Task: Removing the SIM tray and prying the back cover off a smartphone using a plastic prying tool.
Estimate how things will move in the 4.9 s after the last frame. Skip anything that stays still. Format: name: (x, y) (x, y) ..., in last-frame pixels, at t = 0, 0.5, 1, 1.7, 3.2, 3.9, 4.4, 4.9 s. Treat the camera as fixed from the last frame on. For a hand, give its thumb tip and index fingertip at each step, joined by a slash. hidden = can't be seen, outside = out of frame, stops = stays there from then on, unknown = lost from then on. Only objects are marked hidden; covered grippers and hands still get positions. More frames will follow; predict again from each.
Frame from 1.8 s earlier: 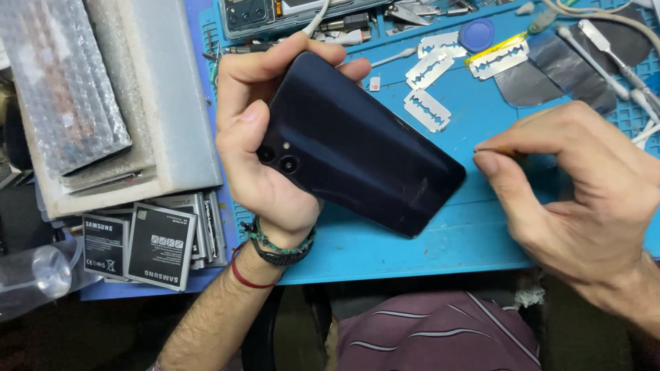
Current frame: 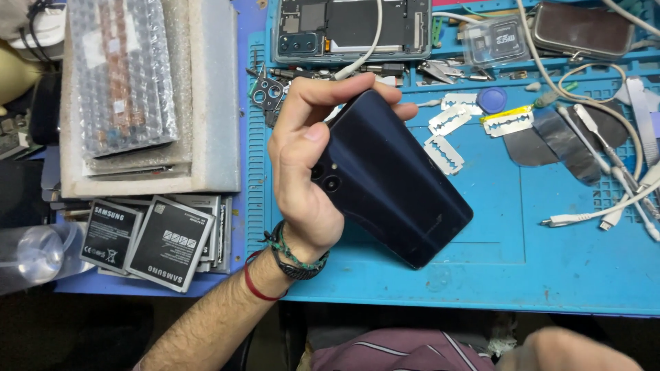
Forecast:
razor blade with yellow tape: hidden (542, 211) (512, 204) (490, 182) (467, 127) (512, 142) (486, 172) (497, 168)
left hand: (320, 133)/(365, 93) (324, 133)/(370, 91) (326, 133)/(373, 89) (324, 136)/(370, 93) (317, 141)/(371, 92) stops
right hand: (580, 359)/outside (511, 208)/(510, 211) (518, 189)/(499, 182) (482, 185)/(488, 156) (451, 133)/(515, 104) (487, 151)/(544, 130) (485, 166)/(493, 139) (499, 164)/(485, 154)

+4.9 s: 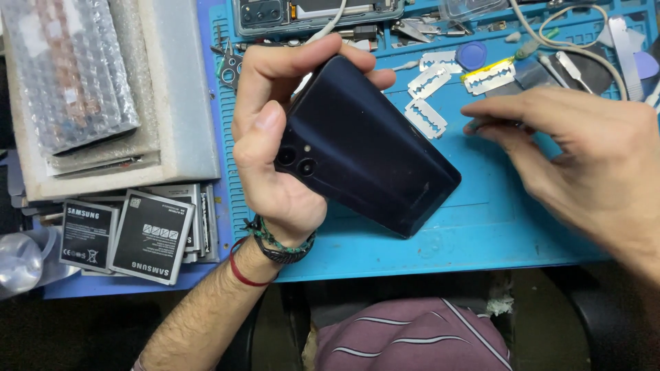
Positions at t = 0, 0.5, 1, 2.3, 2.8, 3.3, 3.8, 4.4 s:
dark blue smartphone: (367, 146) (271, 100) (265, 104) (251, 107) (244, 104) (245, 106) (258, 102) (258, 104)
razor blade with yellow tape: (482, 125) (498, 134) (533, 144) (485, 103) hidden hidden hidden hidden
bare silver razor blade: (425, 117) (425, 117) (425, 117) (425, 117) (425, 117) (425, 117) (422, 127) (430, 76)
left hand: (276, 111)/(329, 54) (106, 93)/(145, 9) (99, 93)/(139, 25) (91, 92)/(133, 51) (68, 96)/(121, 60) (70, 98)/(115, 61) (92, 90)/(132, 34) (95, 94)/(135, 43)
right hand: (484, 121)/(469, 111) (459, 125)/(452, 113) (459, 148)/(458, 132) (445, 98)/(441, 86) (404, 97)/(405, 89) (446, 124)/(451, 96) (441, 143)/(409, 111) (465, 48)/(517, 56)

